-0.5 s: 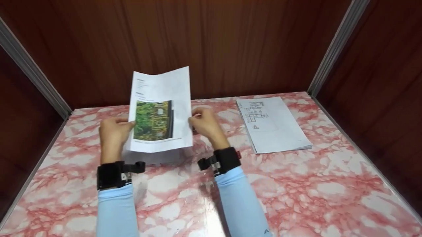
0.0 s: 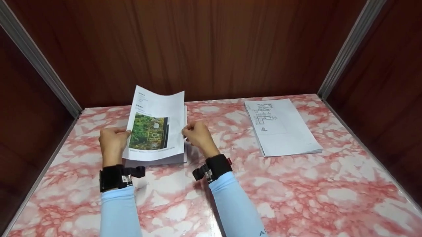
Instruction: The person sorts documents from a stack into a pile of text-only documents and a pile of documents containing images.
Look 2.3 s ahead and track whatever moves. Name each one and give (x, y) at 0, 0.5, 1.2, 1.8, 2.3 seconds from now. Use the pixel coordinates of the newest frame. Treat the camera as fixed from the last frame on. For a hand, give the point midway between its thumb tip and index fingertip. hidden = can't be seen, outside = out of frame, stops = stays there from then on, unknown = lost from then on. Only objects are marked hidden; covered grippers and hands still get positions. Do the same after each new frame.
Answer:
printed sheet with green garden photo: (156, 125) (157, 131) (158, 135) stops
left hand: (132, 128) (132, 134) (134, 137) stops
right hand: (187, 130) (187, 137) (189, 139) stops

